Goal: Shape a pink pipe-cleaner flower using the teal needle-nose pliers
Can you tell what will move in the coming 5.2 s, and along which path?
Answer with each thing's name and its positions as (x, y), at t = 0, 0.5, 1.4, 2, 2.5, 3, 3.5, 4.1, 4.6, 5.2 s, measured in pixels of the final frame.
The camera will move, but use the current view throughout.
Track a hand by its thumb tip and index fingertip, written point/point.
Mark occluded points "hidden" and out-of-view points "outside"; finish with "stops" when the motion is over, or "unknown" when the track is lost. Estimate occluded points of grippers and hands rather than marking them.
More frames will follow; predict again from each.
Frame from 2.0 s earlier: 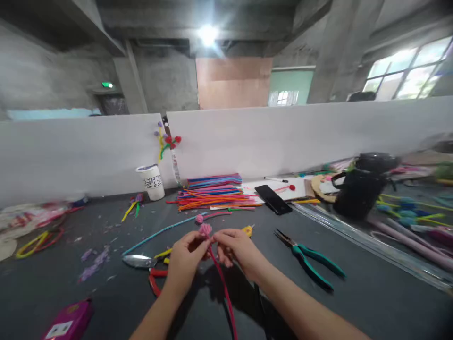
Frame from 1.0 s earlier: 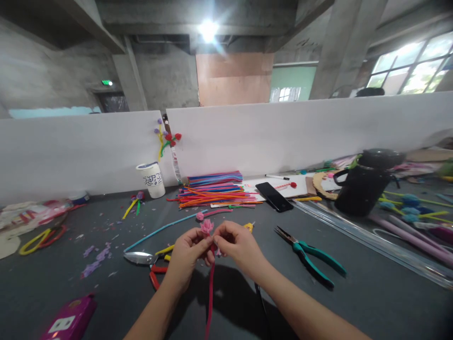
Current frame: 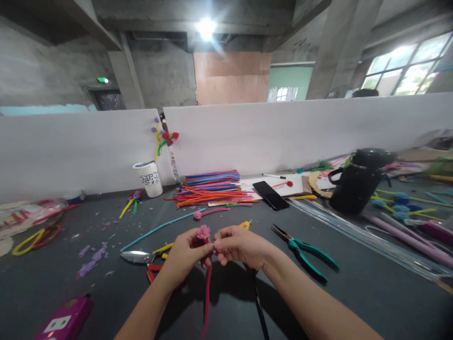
pink pipe-cleaner flower: (204, 232) (194, 224) (214, 275) outside (235, 331) outside outside outside outside outside
teal needle-nose pliers: (297, 246) (297, 246) (299, 237) outside (288, 312) (241, 333) outside outside outside outside
left hand: (217, 246)/(211, 245) (208, 229)/(203, 237) (230, 301)/(224, 309) outside (251, 335)/(250, 327) outside outside outside outside outside
right hand: (211, 244)/(217, 246) (208, 235)/(208, 232) (280, 242)/(276, 235) outside (261, 332)/(250, 326) outside outside outside outside outside

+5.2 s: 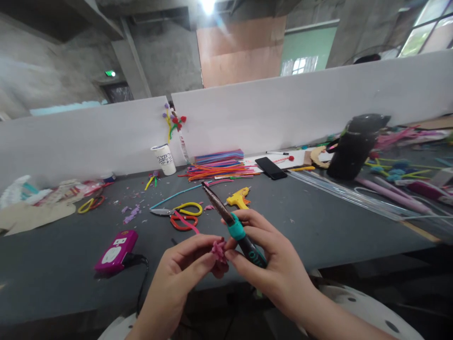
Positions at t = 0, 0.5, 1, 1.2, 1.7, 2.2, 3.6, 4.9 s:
pink pipe-cleaner flower: (219, 250) (214, 247) (188, 241) (188, 240) (189, 241) (188, 242) stops
teal needle-nose pliers: (238, 231) (243, 229) (249, 251) (247, 259) (248, 259) (246, 258) (240, 260) (240, 260)
left hand: (216, 253)/(221, 241) (214, 246)/(212, 241) (184, 240)/(184, 234) (188, 247)/(184, 233) (188, 244)/(187, 231) (186, 247)/(186, 234) (189, 244)/(189, 236) (188, 242)/(185, 235)
right hand: (230, 246)/(227, 254) (235, 244)/(232, 248) (251, 266)/(249, 266) (253, 272)/(253, 281) (254, 271)/(253, 273) (256, 269)/(253, 271) (248, 273)/(245, 279) (246, 269)/(245, 274)

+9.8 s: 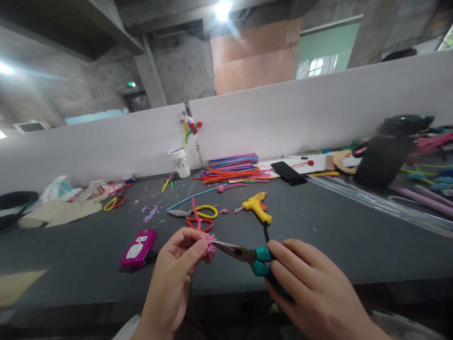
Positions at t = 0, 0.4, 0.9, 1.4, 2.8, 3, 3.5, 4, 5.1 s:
left hand: (209, 238)/(204, 240) (209, 238)/(204, 242) (206, 241)/(204, 229) (211, 244)/(210, 233) (213, 243)/(217, 238) stops

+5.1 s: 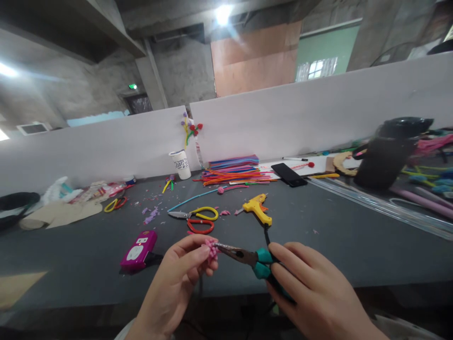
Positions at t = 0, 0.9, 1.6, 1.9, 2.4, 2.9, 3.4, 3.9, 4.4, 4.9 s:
right hand: (276, 270)/(269, 277) (273, 269)/(270, 277) (266, 269)/(264, 276) (271, 270)/(269, 276) (274, 272)/(270, 279) (276, 270)/(271, 277) (276, 269)/(273, 280) (274, 268)/(272, 277) stops

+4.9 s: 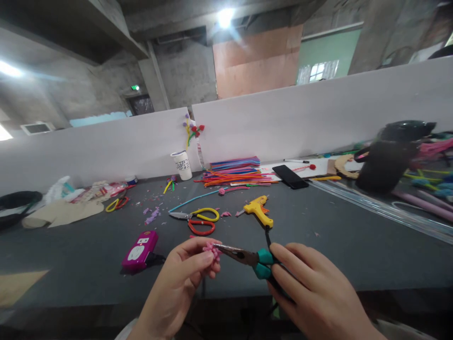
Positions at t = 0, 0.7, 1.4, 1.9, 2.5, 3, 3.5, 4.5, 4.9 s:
left hand: (218, 253)/(218, 242) (217, 250)/(217, 238) (215, 251)/(212, 235) (217, 253)/(216, 238) (217, 249)/(214, 236) (217, 252)/(216, 238) stops

